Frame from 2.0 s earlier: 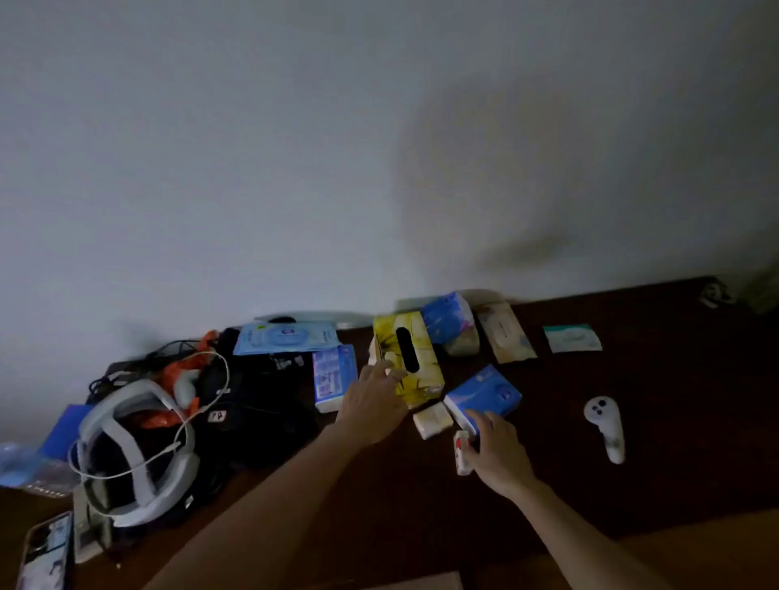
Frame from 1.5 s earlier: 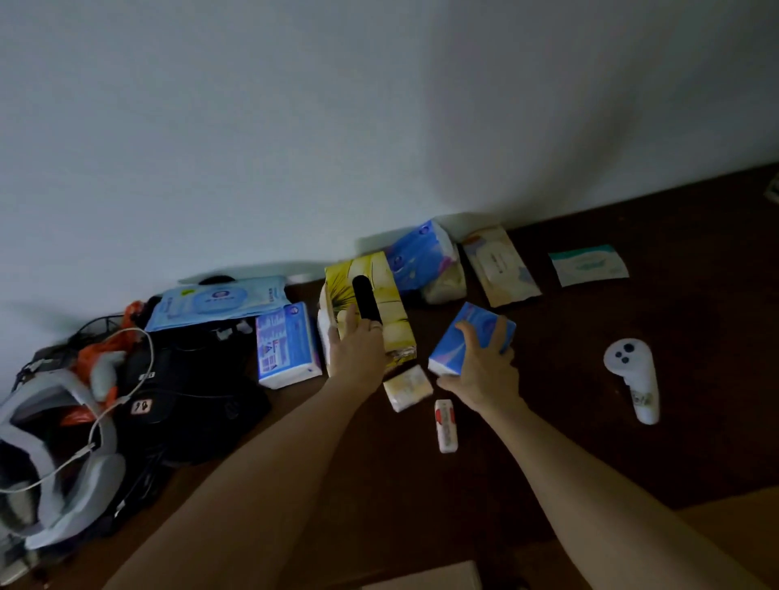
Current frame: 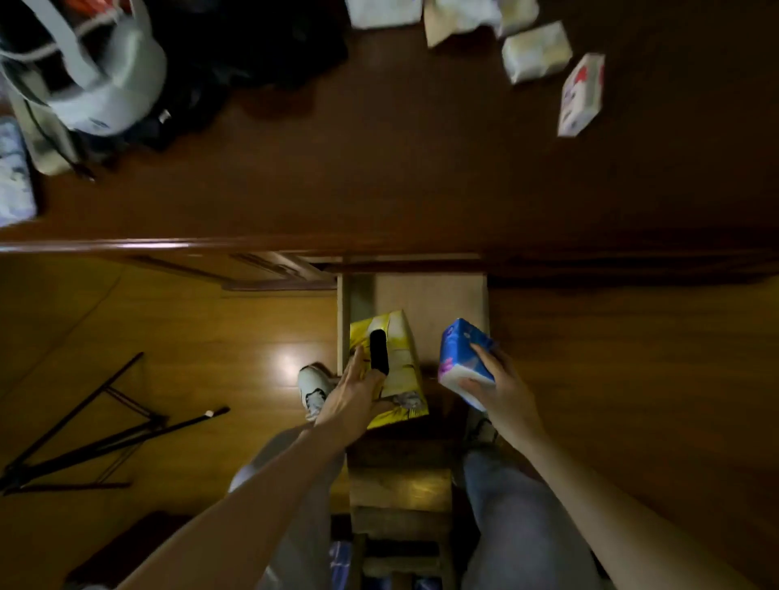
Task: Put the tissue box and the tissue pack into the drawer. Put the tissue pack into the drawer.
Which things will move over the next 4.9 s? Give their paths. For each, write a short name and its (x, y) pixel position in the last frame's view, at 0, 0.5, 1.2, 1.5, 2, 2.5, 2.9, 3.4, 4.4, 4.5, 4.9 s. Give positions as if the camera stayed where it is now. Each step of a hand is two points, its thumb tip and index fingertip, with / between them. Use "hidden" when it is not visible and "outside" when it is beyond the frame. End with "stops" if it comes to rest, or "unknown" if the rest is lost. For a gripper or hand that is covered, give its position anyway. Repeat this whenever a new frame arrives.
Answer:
yellow tissue box: (387, 367) (390, 321) (378, 346) (378, 340) (366, 353) (364, 349) (363, 346) (366, 355) stops
blue tissue pack: (466, 361) (433, 322) (427, 362) (424, 361) (413, 350) (421, 333) (400, 353) (400, 370) stops
blue tissue pack: (383, 10) (383, 10) (383, 10) (383, 10) (383, 10) (383, 10) (383, 10) (383, 10) (383, 10) outside (391, 20)
left hand: (392, 404)/(384, 372) (387, 351)/(385, 332) (375, 366)/(376, 351) (381, 366)/(385, 348) (381, 378)/(372, 349) (378, 360)/(371, 336) (376, 360)/(371, 337) (369, 325)/(372, 297) (429, 0)/outside (436, 0)/outside (418, 65)/(402, 33)
right hand: (463, 374)/(476, 343) (433, 334)/(435, 309) (425, 357)/(423, 337) (423, 357)/(427, 328) (413, 350)/(416, 318) (418, 334)/(423, 303) (394, 360)/(401, 325) (401, 318)/(398, 302) (444, 121)/(458, 127) (445, 119)/(458, 123) (445, 119)/(461, 106)

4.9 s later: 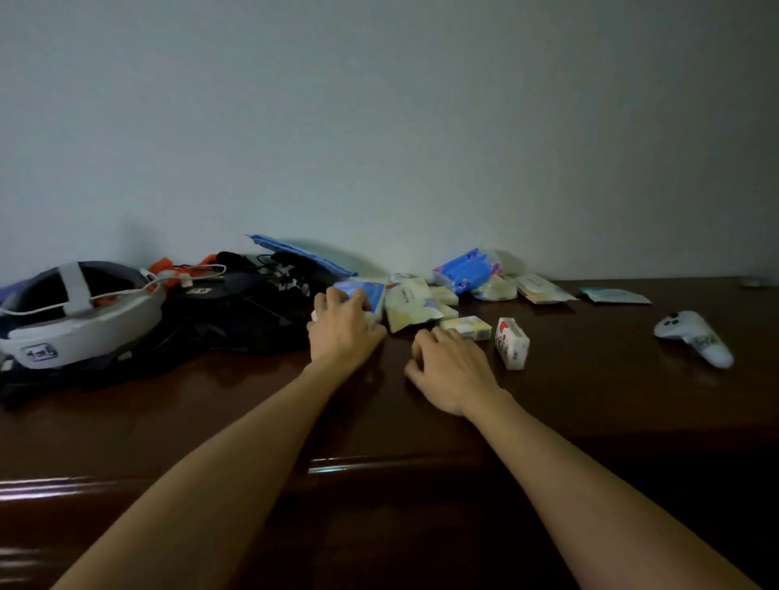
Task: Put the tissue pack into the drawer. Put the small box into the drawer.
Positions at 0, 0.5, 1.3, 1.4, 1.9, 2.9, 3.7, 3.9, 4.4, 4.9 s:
blue tissue pack: (357, 302) (353, 517) outside outside outside outside stops
small white and red pack: (511, 343) (511, 343) (511, 343) (511, 343) (511, 343) (511, 343) (515, 340) (518, 336) (512, 337) (520, 385)
small pale yellow pack: (466, 327) (466, 327) (466, 327) (466, 327) (466, 327) (466, 327) (479, 327) (477, 329) (480, 338) (486, 394)
left hand: (377, 329)/(364, 311) outside/(288, 530) outside outside outside (347, 570)/(359, 544) (493, 340)/(473, 314) (487, 338)/(464, 316) (485, 350)/(458, 327) (519, 422)/(485, 370)
right hand: (404, 360)/(416, 353) (424, 545)/(427, 458) outside outside outside (473, 557)/(458, 545) (504, 349)/(523, 332) (508, 347)/(526, 327) (506, 345)/(523, 321) (514, 394)/(517, 363)

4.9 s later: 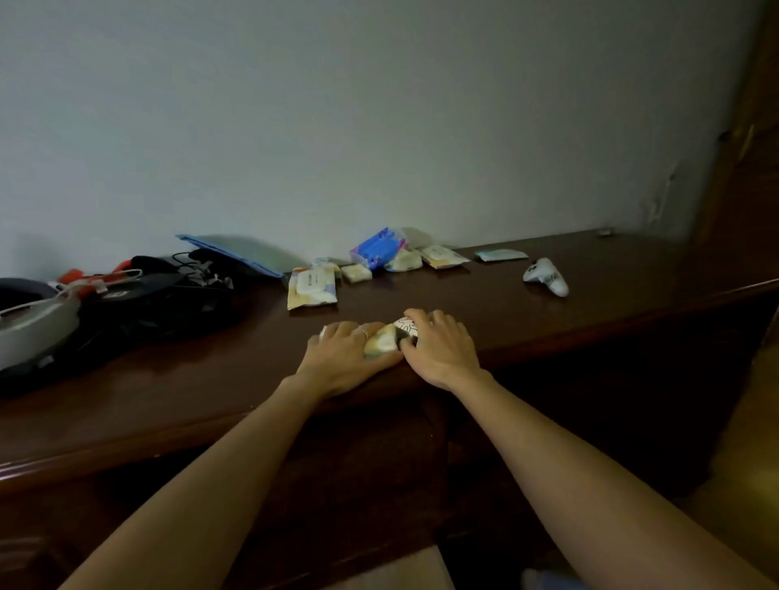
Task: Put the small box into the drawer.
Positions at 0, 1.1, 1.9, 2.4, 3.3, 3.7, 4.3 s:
small white and red pack: (407, 327) outside outside outside outside outside outside
small pale yellow pack: (382, 339) outside outside outside outside outside outside
left hand: (401, 352)/(381, 322) outside outside outside outside stops
right hand: (403, 335)/(407, 312) outside outside outside outside outside outside

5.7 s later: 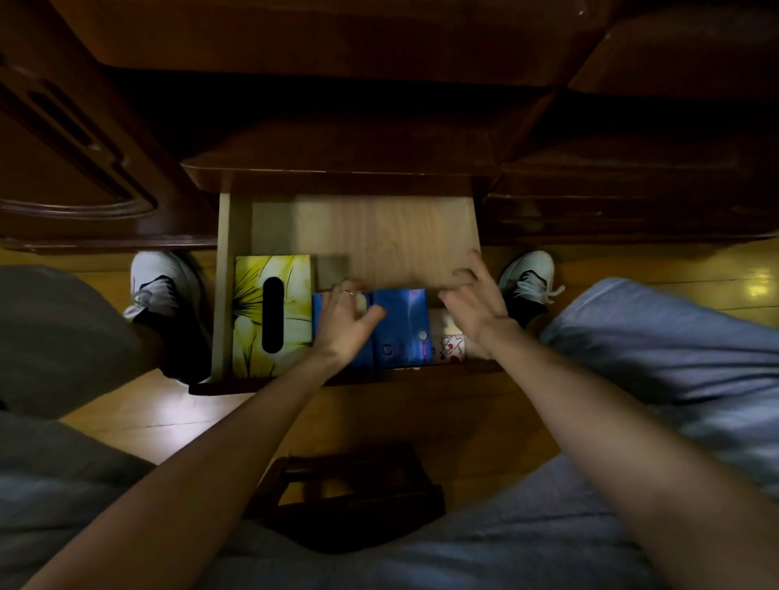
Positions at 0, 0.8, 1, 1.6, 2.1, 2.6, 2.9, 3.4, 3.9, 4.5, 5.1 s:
small pale yellow pack: (360, 304) (411, 293) (437, 268) (428, 286) (447, 296) (438, 294) stops
left hand: (381, 302)/(371, 291) (392, 286)/(381, 268) (374, 290)/(372, 282) (381, 337)/(386, 304) (383, 341)/(386, 307) outside unknown
right hand: (459, 312)/(452, 307) (413, 288)/(401, 269) (447, 269)/(448, 243) (439, 286)/(434, 275) (454, 290)/(443, 264) outside outside outside outside outside outside

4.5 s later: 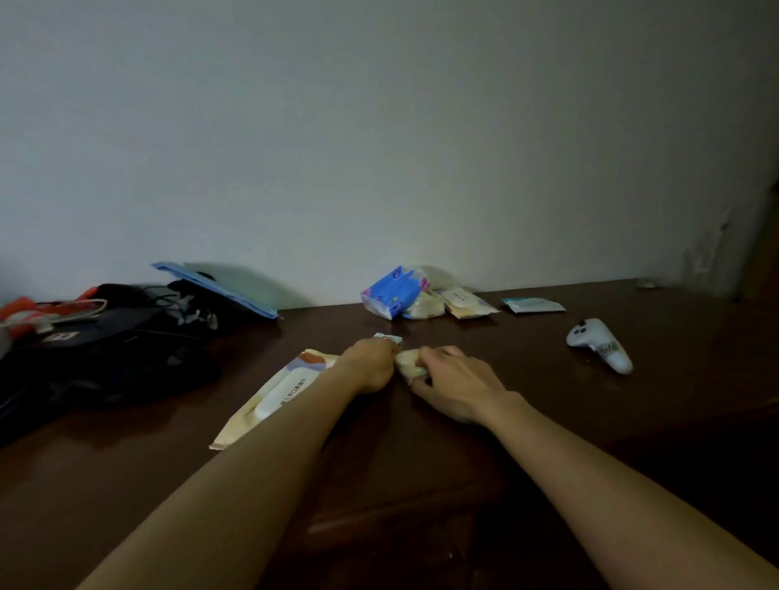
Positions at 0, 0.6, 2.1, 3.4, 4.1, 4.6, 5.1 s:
small pale yellow pack: (410, 364) (437, 396) outside outside outside outside outside
small white and red pack: (387, 341) (390, 397) outside outside outside outside outside
small pale yellow pack: hidden (343, 398) hidden hidden hidden hidden outside
cream wet wipes pack: (280, 395) (185, 443) stops
left hand: (391, 356)/(400, 354) (373, 408)/(362, 338) outside outside outside outside outside
right hand: (411, 377)/(419, 367) (435, 406)/(452, 400) outside outside outside outside outside

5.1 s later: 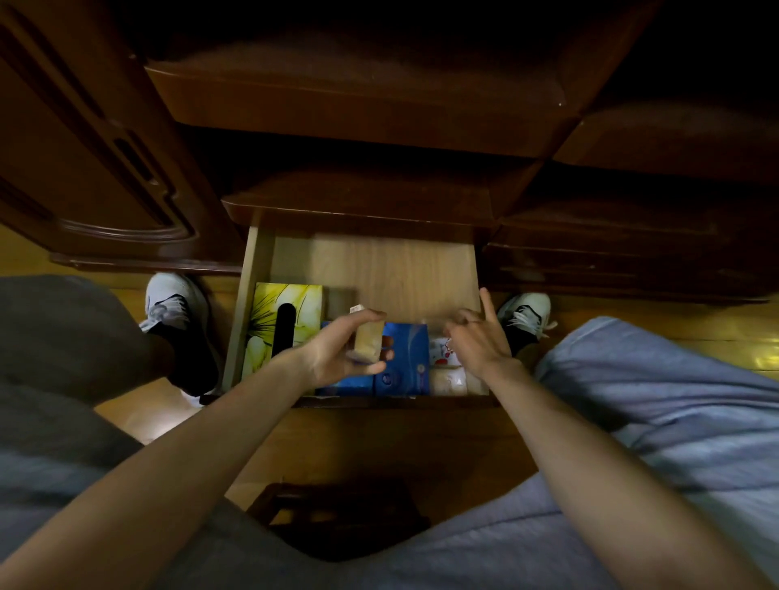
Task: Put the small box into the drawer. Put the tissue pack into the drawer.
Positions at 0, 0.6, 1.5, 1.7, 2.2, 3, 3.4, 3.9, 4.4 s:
small pale yellow pack: (368, 337) (360, 331) (442, 324) (438, 318) (440, 331) hidden hidden hidden (442, 347)
cream wet wipes pack: hidden hidden hidden hidden hidden outside outside outside (358, 204)
left hand: (387, 318)/(388, 329) (368, 302)/(378, 323) (356, 327)/(360, 322) (350, 326)/(356, 323) (348, 335)/(355, 332) (355, 336)/(356, 326) outside outside (330, 204)/(343, 189)
right hand: (461, 344)/(449, 331) (450, 355)/(445, 352) (442, 316)/(444, 301) (442, 310)/(447, 290) (451, 330)/(450, 325) (435, 312)/(425, 282) outside outside (382, 224)/(385, 160)

